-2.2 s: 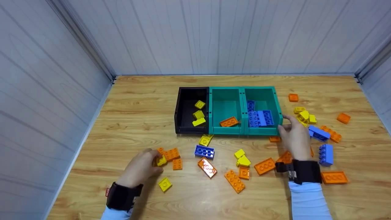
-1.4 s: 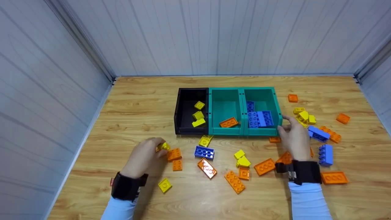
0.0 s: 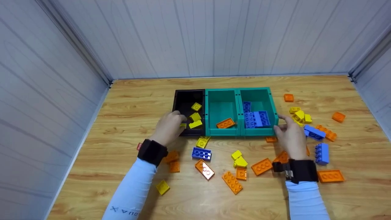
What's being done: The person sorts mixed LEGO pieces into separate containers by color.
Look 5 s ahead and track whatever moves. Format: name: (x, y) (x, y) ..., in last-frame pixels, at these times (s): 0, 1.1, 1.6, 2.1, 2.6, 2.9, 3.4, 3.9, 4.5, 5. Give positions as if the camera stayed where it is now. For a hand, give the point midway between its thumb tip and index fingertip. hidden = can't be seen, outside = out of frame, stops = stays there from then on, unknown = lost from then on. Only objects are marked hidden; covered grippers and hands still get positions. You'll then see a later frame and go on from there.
yellow square brick: (162, 187) (163, 187) (169, 182) (173, 150) (183, 119) (186, 114) (182, 116) stops
left hand: (183, 123) (164, 189) (168, 184) (173, 150) (182, 119) (185, 113) (195, 128) (200, 153) (202, 155) (209, 155)

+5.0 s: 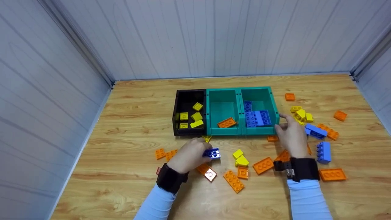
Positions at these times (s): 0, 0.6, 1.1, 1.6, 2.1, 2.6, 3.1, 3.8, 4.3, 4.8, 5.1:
blue 2x4 brick: (211, 154) (244, 131) (263, 114) (266, 121) stops
yellow brick: (242, 161) (242, 161) (242, 161) (242, 161) (242, 161) (242, 161) (242, 161) (239, 160) (211, 138) (188, 122) (189, 120)
left hand: (210, 154) (243, 132) (260, 114) (260, 116) (222, 101) (174, 112) (174, 115) (174, 120) stops
right hand: (276, 118) (277, 118) (276, 118) (279, 116) (277, 117) (276, 118) (256, 139) (236, 161) (207, 138) (185, 121) (189, 125)

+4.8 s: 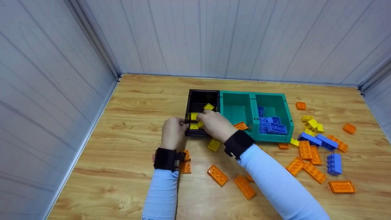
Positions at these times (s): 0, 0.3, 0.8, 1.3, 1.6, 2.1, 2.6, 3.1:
yellow square brick: (214, 145) (214, 145) (212, 145) (215, 156) (218, 157) (212, 130) (202, 120) (208, 126)
right hand: (198, 122) (203, 126) (211, 148) (212, 156) (214, 157) (206, 133) (199, 120) (200, 113)

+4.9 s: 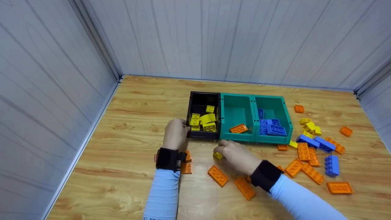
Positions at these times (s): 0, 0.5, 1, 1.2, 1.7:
yellow square brick: (218, 155) (210, 145) (196, 123) stops
right hand: (215, 157) (209, 145) (198, 124) (199, 119) (234, 94)

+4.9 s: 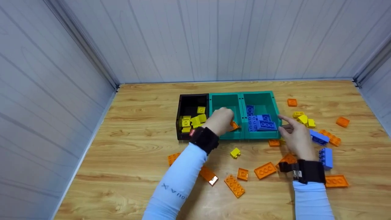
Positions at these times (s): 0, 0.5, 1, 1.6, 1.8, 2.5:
orange square brick: (220, 127) (236, 128) stops
orange 2x3 brick: (173, 159) (173, 159) (173, 159) (177, 156) (181, 151) (229, 108)
left hand: (231, 124) (228, 123) (185, 148) (175, 156) (180, 150) (226, 111)

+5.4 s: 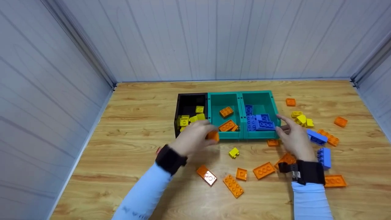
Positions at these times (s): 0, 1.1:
orange square brick: (213, 136) (217, 122)
left hand: (215, 136) (220, 113)

